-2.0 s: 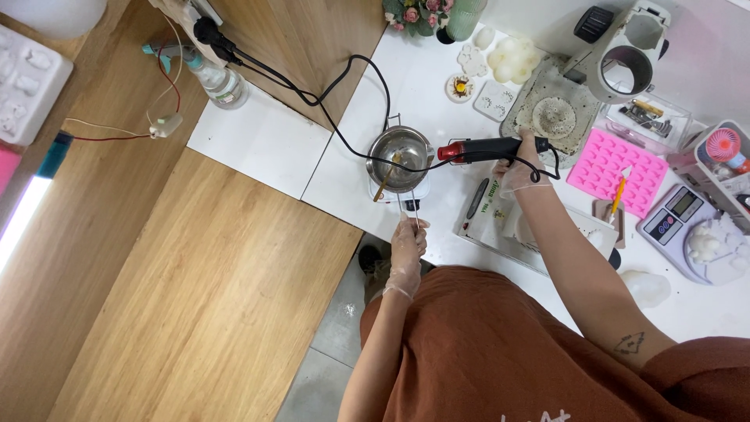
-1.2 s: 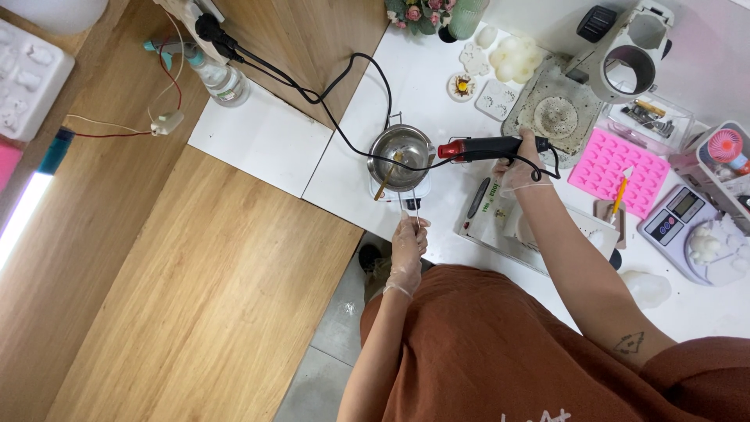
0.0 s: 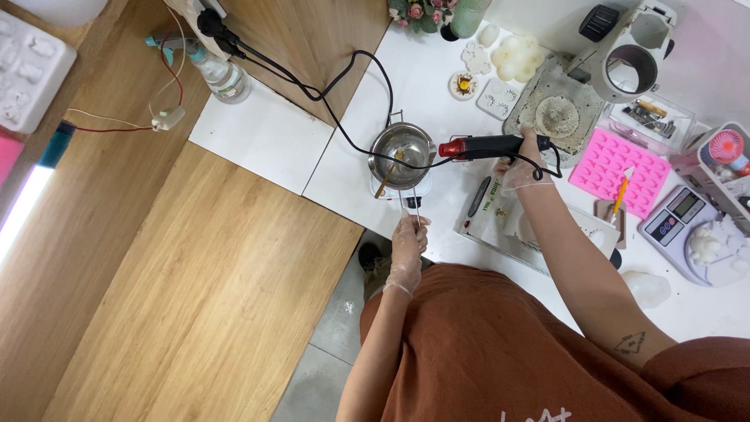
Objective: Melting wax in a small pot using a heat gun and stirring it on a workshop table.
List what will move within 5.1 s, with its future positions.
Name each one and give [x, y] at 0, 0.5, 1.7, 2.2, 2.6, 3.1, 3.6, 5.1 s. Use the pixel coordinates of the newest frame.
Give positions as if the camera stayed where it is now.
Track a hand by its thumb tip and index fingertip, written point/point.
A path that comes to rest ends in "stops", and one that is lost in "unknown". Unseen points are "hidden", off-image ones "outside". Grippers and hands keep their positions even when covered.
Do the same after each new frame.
black heat gun with red nozzle: [492, 147] [504, 134] [518, 140] [512, 143] [509, 143] [515, 150] [509, 154] [519, 158]
left hand: [404, 211]/[426, 225] [403, 211]/[427, 225] [409, 213]/[430, 225] [403, 211]/[401, 216] [409, 177]/[435, 184] [362, 204]/[381, 218] [377, 235]/[376, 231] [395, 264]/[398, 231]
right hand: [524, 126]/[516, 150] [536, 109]/[525, 129] [555, 110]/[545, 126] [548, 116]/[537, 137] [547, 116]/[535, 138] [554, 122]/[538, 146] [545, 129]/[534, 142] [558, 131]/[547, 148]

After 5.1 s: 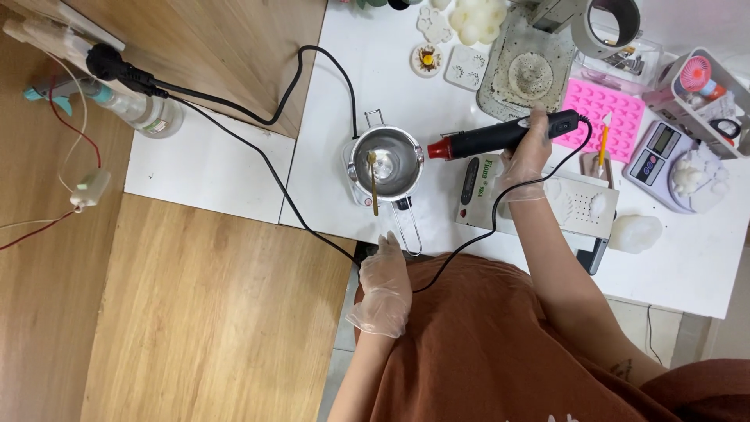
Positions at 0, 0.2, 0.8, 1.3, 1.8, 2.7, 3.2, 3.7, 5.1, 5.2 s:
black heat gun with red nozzle: [499, 136] [498, 133] [499, 132] [498, 132] [496, 129] [496, 126] [497, 126] [484, 122] [463, 131] [466, 130]
left hand: [390, 269]/[386, 234] [399, 271]/[383, 232] [414, 273]/[388, 233] [417, 272]/[391, 235] [418, 272]/[392, 237] [417, 272]/[391, 236] [419, 271]/[392, 239] [427, 275]/[399, 254] [419, 261]/[393, 251] [422, 261]/[393, 245]
right hand: [539, 103]/[527, 120] [537, 101]/[529, 115] [536, 97]/[523, 115] [534, 96]/[523, 114] [533, 94]/[522, 111] [533, 93]/[525, 108] [532, 93]/[526, 104] [482, 98]/[492, 96] [448, 112]/[461, 111] [450, 112]/[465, 114]

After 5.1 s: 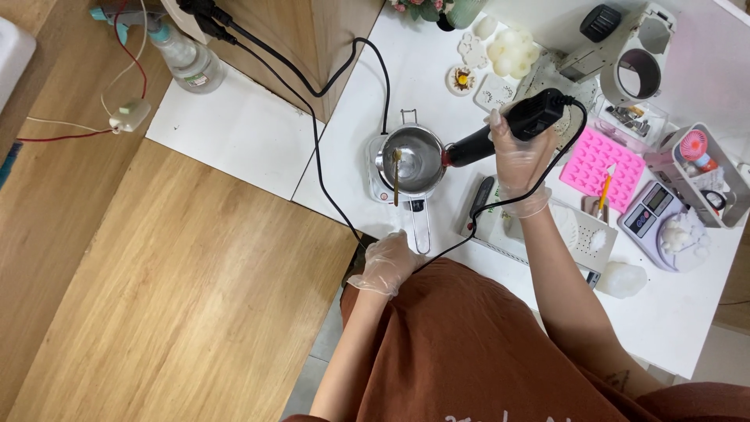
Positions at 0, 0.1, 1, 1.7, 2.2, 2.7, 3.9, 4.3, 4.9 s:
black heat gun with red nozzle: [502, 132] [503, 133] [511, 135] [499, 132] [480, 122] [472, 134] [462, 152] [462, 146] [478, 137]
left hand: [428, 258]/[402, 247] [431, 259]/[403, 241] [407, 231]/[419, 232] [406, 230]/[417, 231] [405, 229]/[416, 230] [405, 233]/[413, 229] [375, 230]/[355, 218] unknown
right hand: [492, 112]/[503, 115] [493, 113]/[504, 119] [507, 116]/[514, 120] [488, 111]/[493, 118] [469, 114]/[480, 104] [471, 125]/[474, 124] [477, 137]/[468, 142] [484, 125]/[474, 135] [503, 117]/[492, 125]

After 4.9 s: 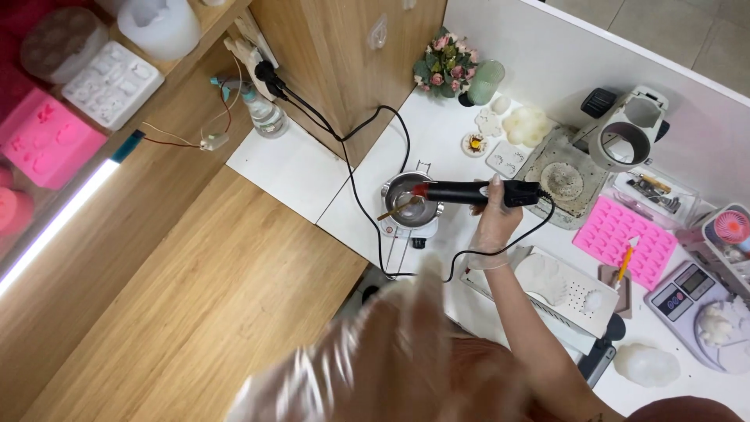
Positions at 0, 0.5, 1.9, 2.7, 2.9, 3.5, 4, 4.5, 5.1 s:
black heat gun with red nozzle: [476, 192] [461, 199] [446, 201] [439, 200] [439, 199] [440, 197] [436, 197] [441, 198] [448, 192]
left hand: [427, 385]/[353, 312] [380, 255]/[368, 249] [407, 268]/[405, 268] [399, 267]/[401, 277] [400, 267]/[402, 274] [400, 268]/[402, 274] [401, 268]/[405, 275] [399, 269]/[405, 273] [395, 271]/[402, 278]
right hand: [496, 176]/[489, 184] [479, 189]/[474, 195] [446, 197]/[456, 190] [432, 204]/[449, 190] [434, 201]/[450, 189] [433, 197]/[450, 186] [430, 199]/[445, 187] [443, 194]/[453, 186] [469, 177]/[463, 190]

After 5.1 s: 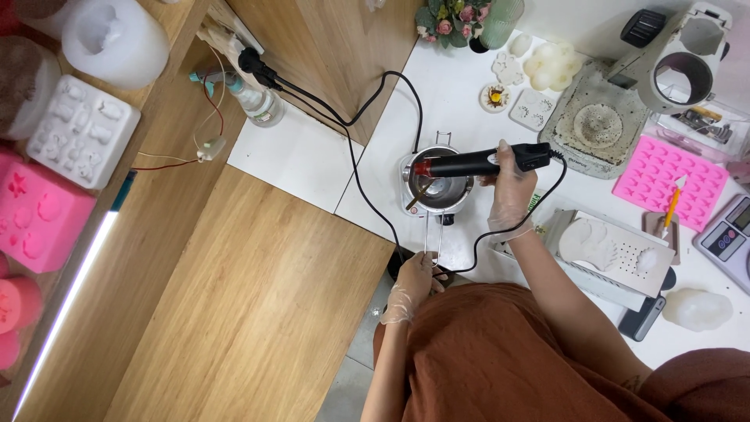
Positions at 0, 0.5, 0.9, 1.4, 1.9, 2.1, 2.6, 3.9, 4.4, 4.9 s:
black heat gun with red nozzle: [480, 162] [481, 167] [481, 162] [486, 156] [477, 151] [480, 151] [482, 149] [449, 153] [455, 152] [453, 147]
left hand: [430, 252]/[437, 256] [430, 252]/[438, 255] [431, 250]/[438, 254] [436, 249]/[439, 256] [440, 248]/[430, 247] [444, 245]/[435, 249] [451, 251]/[445, 259] [430, 243]/[432, 269] stops
right hand: [504, 141]/[496, 156] [502, 143]/[495, 157] [504, 138]/[497, 153] [496, 136]/[500, 146] [463, 138]/[477, 142] [460, 141]/[478, 142] [462, 152]/[480, 141] [429, 164]/[453, 148] [435, 162]/[459, 149] [432, 158]/[454, 147]

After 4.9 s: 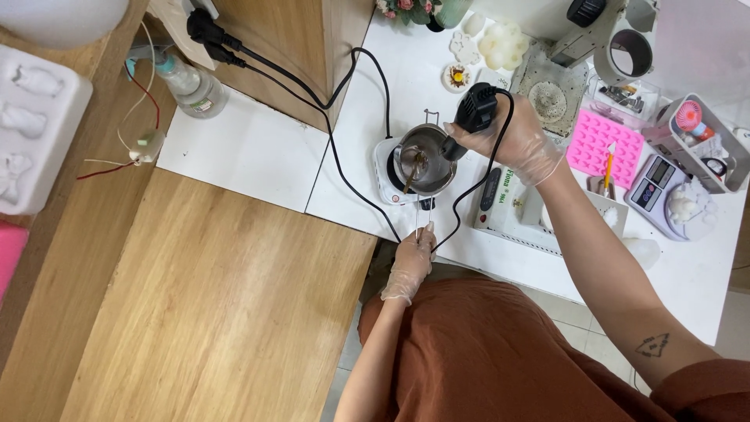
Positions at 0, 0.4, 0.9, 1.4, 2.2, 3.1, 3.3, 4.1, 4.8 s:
black heat gun with red nozzle: [469, 121] [469, 121] [475, 115] [475, 124] [481, 120] [483, 111] [490, 112] [492, 121] [479, 129]
left hand: [431, 225]/[435, 248] [432, 225]/[437, 247] [433, 225]/[437, 247] [431, 225]/[436, 248] [423, 217]/[427, 238] [425, 210]/[430, 228] [433, 212]/[437, 234] [434, 216]/[440, 240] [429, 217]/[436, 244]
right hand: [449, 133]/[467, 122] [449, 133]/[469, 120] [453, 125]/[474, 117] [454, 130]/[477, 123] [461, 124]/[485, 109] [464, 120]/[481, 100] [472, 116]/[490, 97] [474, 122]/[497, 108] [458, 129]/[480, 126]

